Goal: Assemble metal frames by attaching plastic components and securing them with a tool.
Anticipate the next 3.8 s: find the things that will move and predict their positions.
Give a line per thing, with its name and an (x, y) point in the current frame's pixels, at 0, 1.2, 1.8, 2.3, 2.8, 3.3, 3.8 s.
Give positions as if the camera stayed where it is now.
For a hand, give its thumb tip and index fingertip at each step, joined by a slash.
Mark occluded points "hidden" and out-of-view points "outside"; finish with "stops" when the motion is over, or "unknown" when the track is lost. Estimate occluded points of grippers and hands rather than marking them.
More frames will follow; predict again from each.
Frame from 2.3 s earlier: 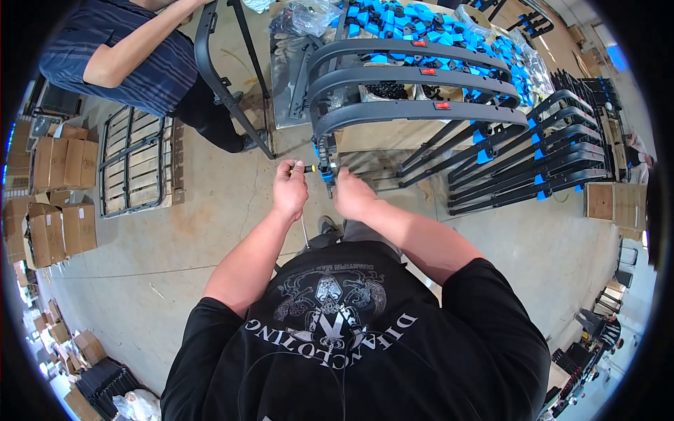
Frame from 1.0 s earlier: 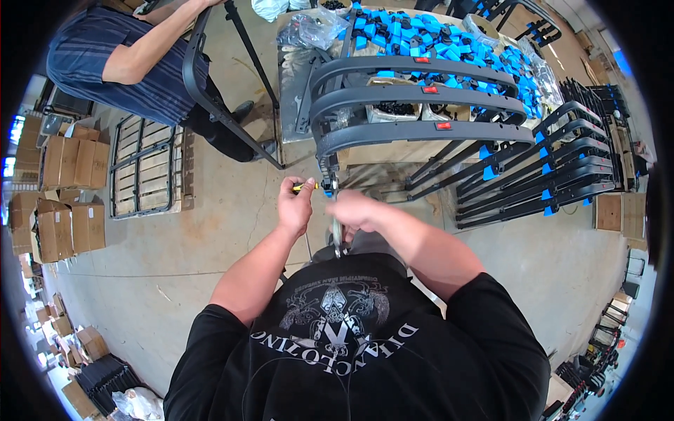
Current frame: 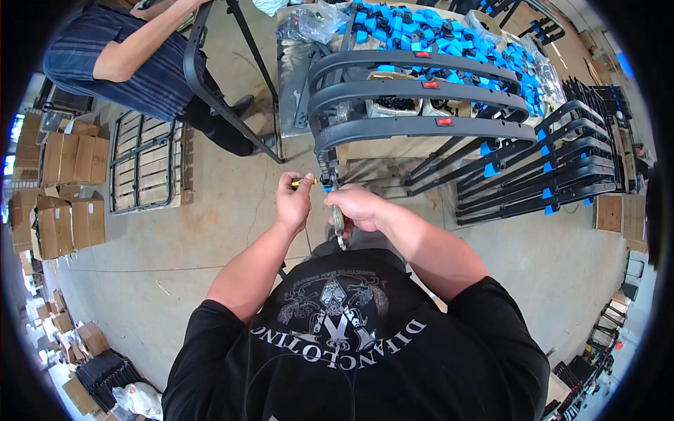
yellow and black T-handle hex key: (302, 183) (302, 183) (303, 182) (300, 184) (303, 185) (280, 188) (454, 188)
metal ratchet wrench: (338, 219) (336, 201) (339, 203) (341, 205) (340, 207) (397, 199) (430, 182)
left hand: (310, 176)/(304, 179) (309, 174)/(303, 178) (310, 177)/(304, 179) (314, 192)/(298, 184) (319, 196)/(315, 198) (298, 193)/(292, 198) (433, 193)/(426, 192)
right hand: (326, 204)/(328, 211) (331, 209)/(342, 203) (332, 214)/(343, 202) (334, 225)/(338, 206) (329, 224)/(339, 213) (386, 211)/(389, 206) (445, 185)/(433, 178)

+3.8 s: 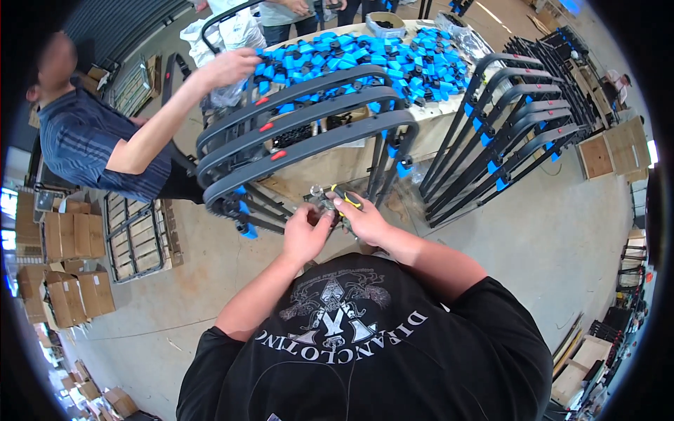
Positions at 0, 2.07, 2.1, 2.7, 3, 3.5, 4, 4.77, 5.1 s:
yellow and black T-handle hex key: (349, 201) (415, 167) (418, 167) (424, 163) (425, 151) (415, 153) stops
metal ratchet wrench: (321, 203) (385, 181) (387, 180) (389, 179) (398, 192) (398, 201) (402, 203) (389, 181) (407, 204)
left hand: (326, 213)/(323, 213) (393, 191)/(383, 188) (396, 190)/(386, 189) (397, 189)/(383, 185) (404, 189)/(388, 186) (403, 193)/(389, 193) (406, 193)/(401, 192) (401, 190)/(385, 188) (409, 185)/(405, 186)
right hand: (334, 202)/(327, 198) (414, 154)/(412, 168) (415, 154)/(413, 168) (421, 148)/(419, 158) (434, 140)/(424, 147) (409, 127)/(399, 119) (428, 169)/(421, 180) (415, 155)/(411, 174) (414, 152)/(412, 171)

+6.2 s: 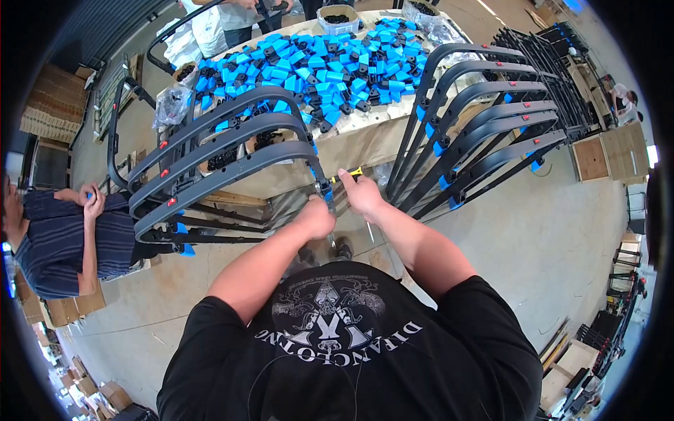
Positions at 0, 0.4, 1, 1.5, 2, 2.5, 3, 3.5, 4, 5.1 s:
yellow and black T-handle hex key: (352, 175) (350, 175) (350, 175) (350, 176) (350, 177) (350, 172) (288, 233) hidden hidden (205, 148)
metal ratchet wrench: (326, 216) (332, 227) (328, 217) (325, 214) (320, 211) (251, 229) hidden hidden hidden hidden
dark U-shaped metal frame with blue fittings and red reflector: (220, 177) (220, 177) (220, 177) (220, 177) (220, 177) (220, 177) (220, 177) (220, 177) (226, 186) (229, 192)
left hand: (328, 210)/(325, 211) (335, 212)/(331, 215) (332, 209)/(324, 209) (333, 209)/(322, 206) (326, 210)/(318, 208) (261, 234)/(260, 233) (226, 186)/(218, 174) (215, 283)/(216, 278) (195, 239)/(187, 240) (188, 250)/(180, 247)
right hand: (341, 172)/(349, 189) (342, 173)/(350, 190) (340, 174)/(349, 187) (342, 189)/(347, 193) (349, 202)/(364, 185) (336, 183)/(355, 166) (299, 235)/(301, 223) (234, 181)/(241, 169) (331, 194)/(353, 186) (330, 196)/(347, 190)

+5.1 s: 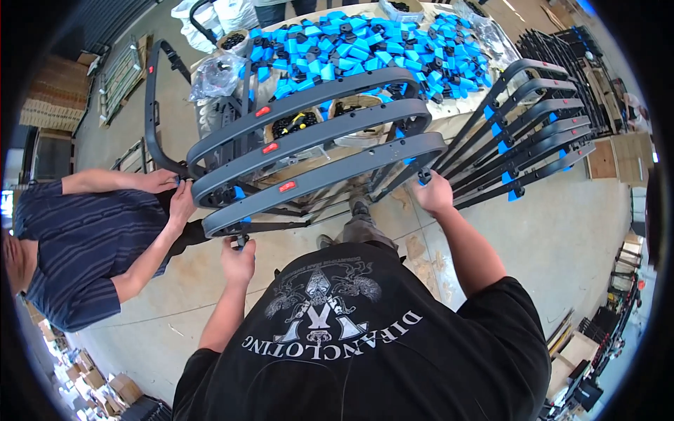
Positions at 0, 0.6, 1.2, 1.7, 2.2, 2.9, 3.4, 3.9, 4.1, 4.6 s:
yellow and black T-handle hex key: (298, 119) (298, 119) (298, 119) (298, 119) (298, 119) (298, 119) (298, 156) (299, 191) (299, 205) (403, 195)
metal ratchet wrench: hidden hidden hidden hidden hidden hidden hidden (318, 202) (330, 227) (411, 217)
dark U-shaped metal frame with blue fittings and red reflector: (321, 175) (324, 171) (328, 186) (328, 177) (322, 172) (319, 165) (329, 163) (316, 165) stops
left hand: (251, 241)/(238, 238) (260, 239)/(243, 230) (268, 239)/(257, 240) (267, 232)/(255, 223) (264, 233)/(254, 221) (265, 232)/(256, 223) (270, 234)/(261, 238) (287, 262)/(283, 252) (299, 218)/(304, 202) (408, 211)/(402, 203)
right hand: (413, 184)/(425, 178) (408, 187)/(419, 167) (410, 188)/(414, 176) (408, 184)/(414, 173) (417, 189)/(432, 192) (375, 198)/(388, 201) (286, 146)/(289, 141) (318, 218)/(332, 219) (331, 243)/(340, 237) (418, 230)/(419, 214)

